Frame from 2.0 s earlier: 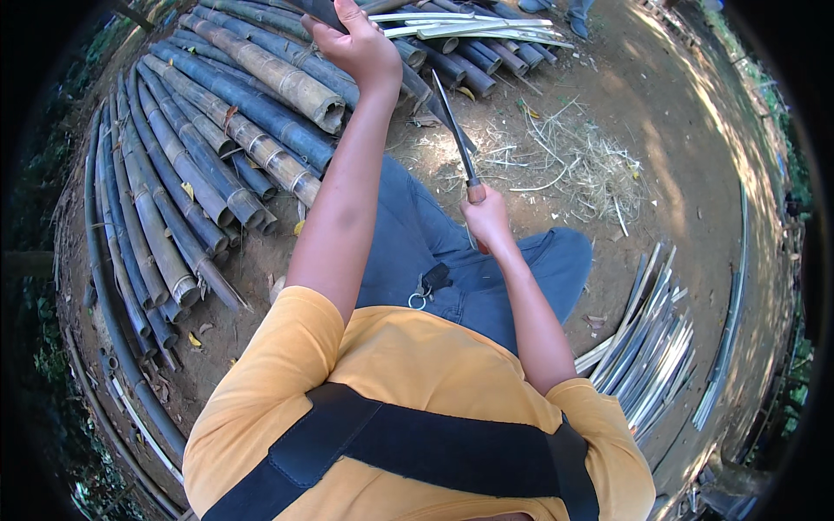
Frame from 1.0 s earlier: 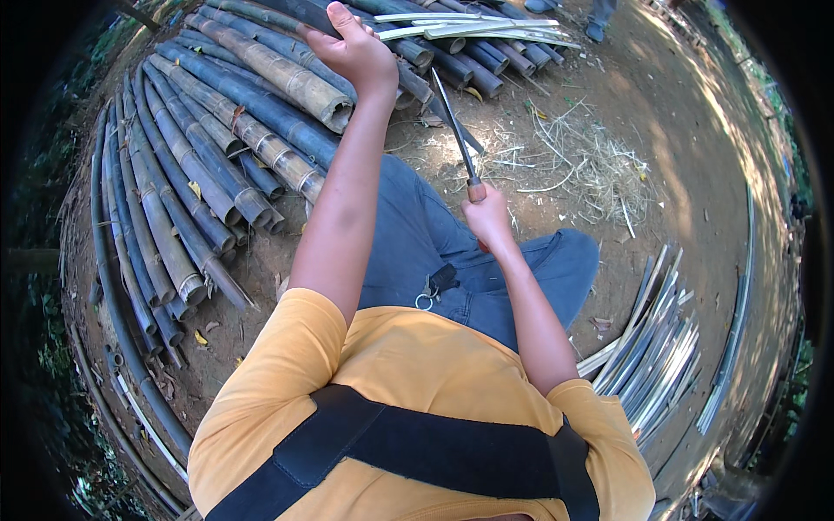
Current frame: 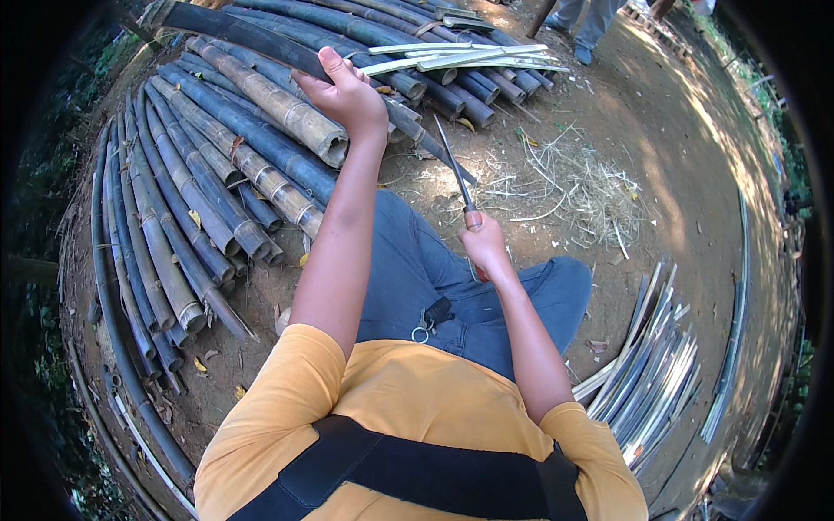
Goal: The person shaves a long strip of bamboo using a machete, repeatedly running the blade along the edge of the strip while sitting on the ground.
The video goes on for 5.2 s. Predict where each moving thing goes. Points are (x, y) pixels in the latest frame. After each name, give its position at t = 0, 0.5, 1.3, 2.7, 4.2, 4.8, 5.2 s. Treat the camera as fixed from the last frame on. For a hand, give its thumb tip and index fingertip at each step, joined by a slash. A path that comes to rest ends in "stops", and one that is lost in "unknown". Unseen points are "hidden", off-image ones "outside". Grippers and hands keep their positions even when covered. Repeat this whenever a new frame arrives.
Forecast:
long dark bamboo strip: (321, 64) (327, 65) (338, 82) (361, 90) (370, 82) (373, 48) (420, 50)
machete with wooden handle: (464, 190) (458, 194) (468, 199) (484, 209) (496, 183) (462, 179) (479, 180)
left hand: (324, 49)/(322, 52) (331, 52)/(329, 54) (300, 55)/(292, 58) (304, 44)/(290, 46) (344, 35)/(336, 43) (384, 30)/(375, 35) (436, 31)/(424, 38)
right hand: (465, 232)/(471, 233) (462, 238)/(468, 239) (476, 224)/(479, 226) (489, 228)/(492, 232) (491, 221)/(499, 224) (460, 225)/(466, 226) (465, 223)/(472, 225)

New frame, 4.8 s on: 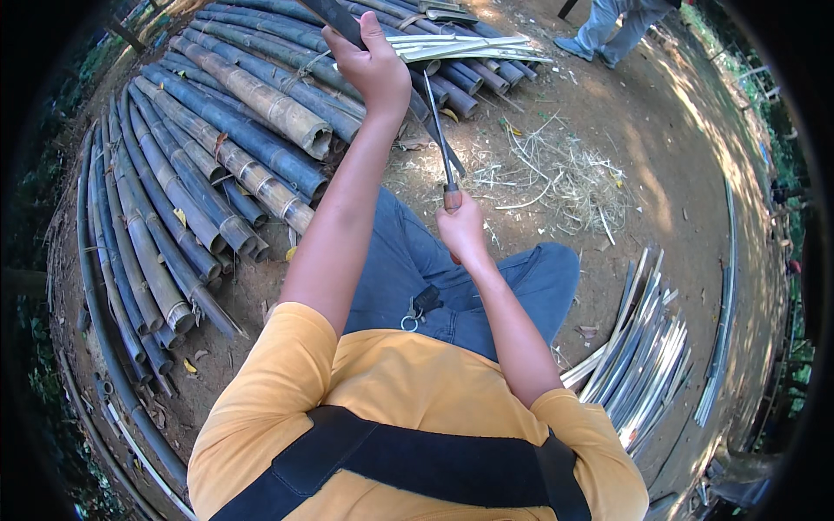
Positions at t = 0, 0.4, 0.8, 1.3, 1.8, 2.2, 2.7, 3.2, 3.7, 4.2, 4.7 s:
long dark bamboo strip: (357, 34) (404, 34) (409, 32) (480, 73) (509, 73) (486, 62) (394, 40) (359, 91) (335, 93) (339, 102) (337, 104)
machete with wooden handle: (446, 163) (463, 164) (463, 177) (510, 207) (507, 215) (507, 215) (490, 170) (452, 176) (446, 172) (436, 187) (432, 175)
left hand: (368, 16)/(359, 22) (419, 16)/(407, 23) (419, 16)/(379, 12) outside (547, 6)/(536, 11) outside (401, 7)/(393, 15) (362, 52)/(361, 59) (342, 70)/(334, 69) (306, 71)/(274, 71) (292, 65)/(277, 64)
right hand: (445, 209)/(451, 210) (451, 207)/(457, 209) (450, 212)/(454, 214) (489, 229)/(493, 230) (489, 240)/(496, 238) (490, 239)/(495, 238) (478, 215)/(484, 216) (448, 222)/(456, 221) (444, 218)/(449, 215) (438, 224)/(440, 222) (435, 212)/(438, 211)

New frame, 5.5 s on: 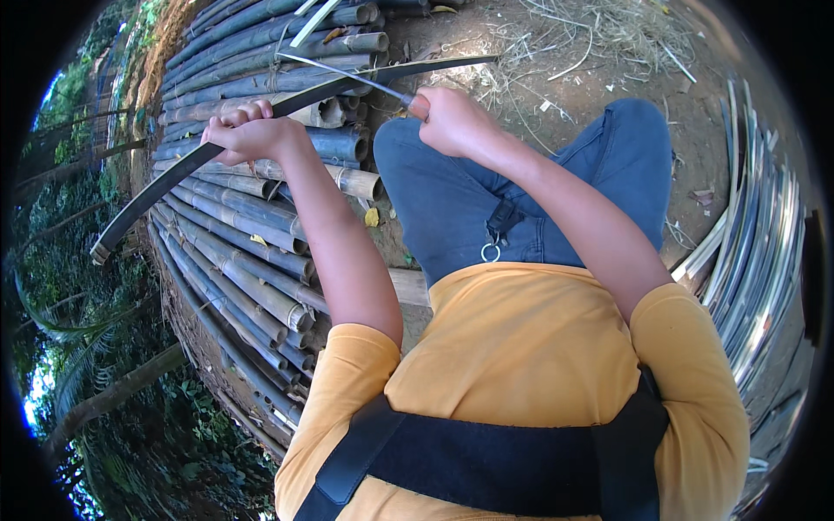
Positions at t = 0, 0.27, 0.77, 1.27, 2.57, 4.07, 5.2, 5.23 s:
long dark bamboo strip: (281, 108) (283, 113) (286, 105) (288, 107) (290, 103) (299, 107) (293, 104) (293, 103)
machete with wooden handle: (388, 91) (392, 93) (422, 79) (411, 93) (449, 92) (464, 83) (522, 81) (528, 81)
right hand: (427, 111)/(431, 111) (424, 114)/(427, 114) (449, 107)/(452, 107) (449, 118)/(453, 120) (480, 119)/(482, 120) (489, 99)/(494, 102) (533, 97)/(538, 101) (537, 98)/(542, 102)

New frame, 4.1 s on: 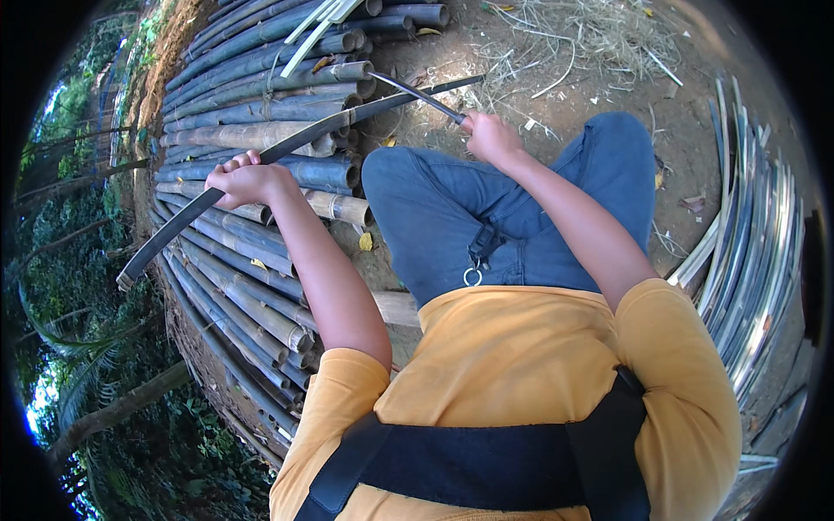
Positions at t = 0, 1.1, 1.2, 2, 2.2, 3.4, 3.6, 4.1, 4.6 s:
long dark bamboo strip: (287, 145) (280, 142) (280, 142) (256, 100) (248, 89) (261, 105) (257, 108) (254, 106) (263, 108)
machete with wooden handle: (446, 109) (505, 101) (511, 100) (553, 92) (544, 90) (420, 93) (415, 94) (401, 89) (375, 94)
left hand: (217, 170)/(222, 174) (218, 161)/(220, 172) (219, 159)/(219, 171) (191, 120)/(203, 106) (201, 92)/(201, 102) (215, 105)/(224, 106) (222, 102)/(229, 103) (218, 99)/(224, 99) (213, 112)/(221, 115)
right hand: (470, 124)/(476, 126) (516, 117)/(522, 120) (520, 117)/(526, 121) (542, 116)/(545, 116) (534, 121)/(539, 119) (453, 130)/(460, 125) (452, 132)/(460, 128) (441, 124)/(444, 123) (420, 119)/(421, 122)

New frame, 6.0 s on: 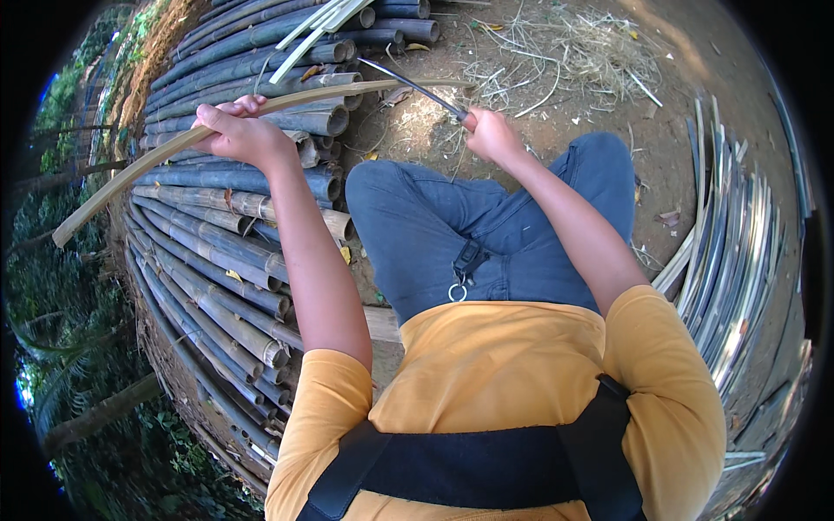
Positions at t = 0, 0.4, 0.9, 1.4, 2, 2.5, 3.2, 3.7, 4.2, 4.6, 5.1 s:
long dark bamboo strip: (267, 106) (270, 100) (269, 97) (231, 125) (230, 139) (242, 150) (252, 165) (255, 161) (270, 153) (276, 144) (274, 142)
machete with wooden handle: (447, 106) (495, 105) (510, 110) (458, 82) (428, 117) (454, 114) (435, 133) (475, 126) (500, 117) (495, 124) (520, 120)
left hand: (201, 108)/(211, 117) (198, 104)/(207, 108) (200, 101)/(213, 109) (216, 108)/(223, 116) (236, 113)/(244, 121) (249, 119)/(251, 131) (254, 126)/(259, 139) (250, 133)/(248, 147) (232, 152)/(230, 165) (216, 148)/(224, 164) (231, 151)/(222, 164)
right hand: (475, 122)/(479, 122) (510, 118)/(517, 121) (512, 128)/(512, 132) (479, 129)/(485, 122) (462, 151)/(467, 147) (480, 155)/(488, 148) (465, 165)/(468, 160) (485, 154)/(489, 151) (501, 135)/(506, 138) (503, 149)/(508, 151) (515, 146)/(516, 146)

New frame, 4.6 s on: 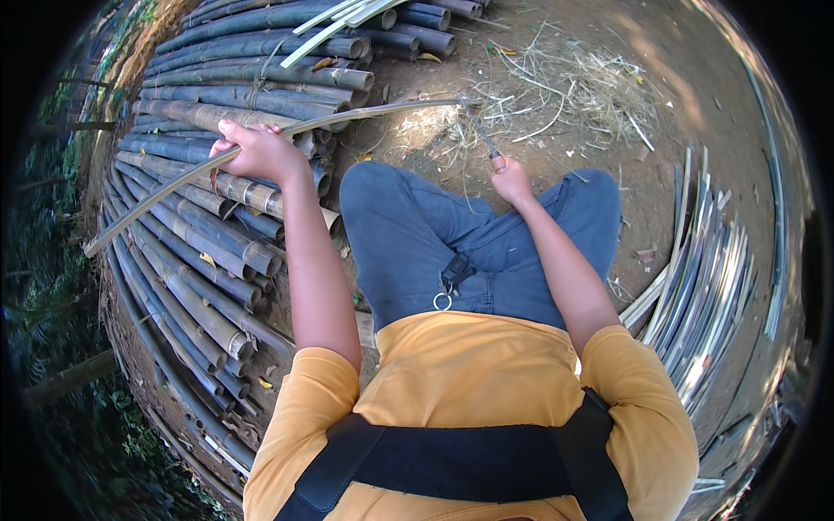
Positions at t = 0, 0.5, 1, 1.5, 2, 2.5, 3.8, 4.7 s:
long dark bamboo strip: (284, 132) (281, 130) (268, 109) (264, 94) (255, 99) (283, 117) (255, 147) (268, 129)
machete with wooden handle: (491, 146) (515, 145) (510, 142) (505, 143) (575, 107) (610, 123) (463, 138) (488, 133)
left hand: (223, 124)/(228, 143) (235, 131)/(224, 143) (242, 95)/(233, 96) (206, 99)/(205, 101) (207, 98)/(198, 102) (244, 106)/(232, 114) (240, 134)/(241, 143) (258, 122)/(244, 125)
right hand: (496, 171)/(500, 173) (506, 169)/(507, 169) (500, 173)/(506, 171) (514, 162)/(521, 158) (587, 126)/(586, 129) (619, 133)/(624, 137) (486, 165)/(491, 164) (497, 151)/(498, 157)

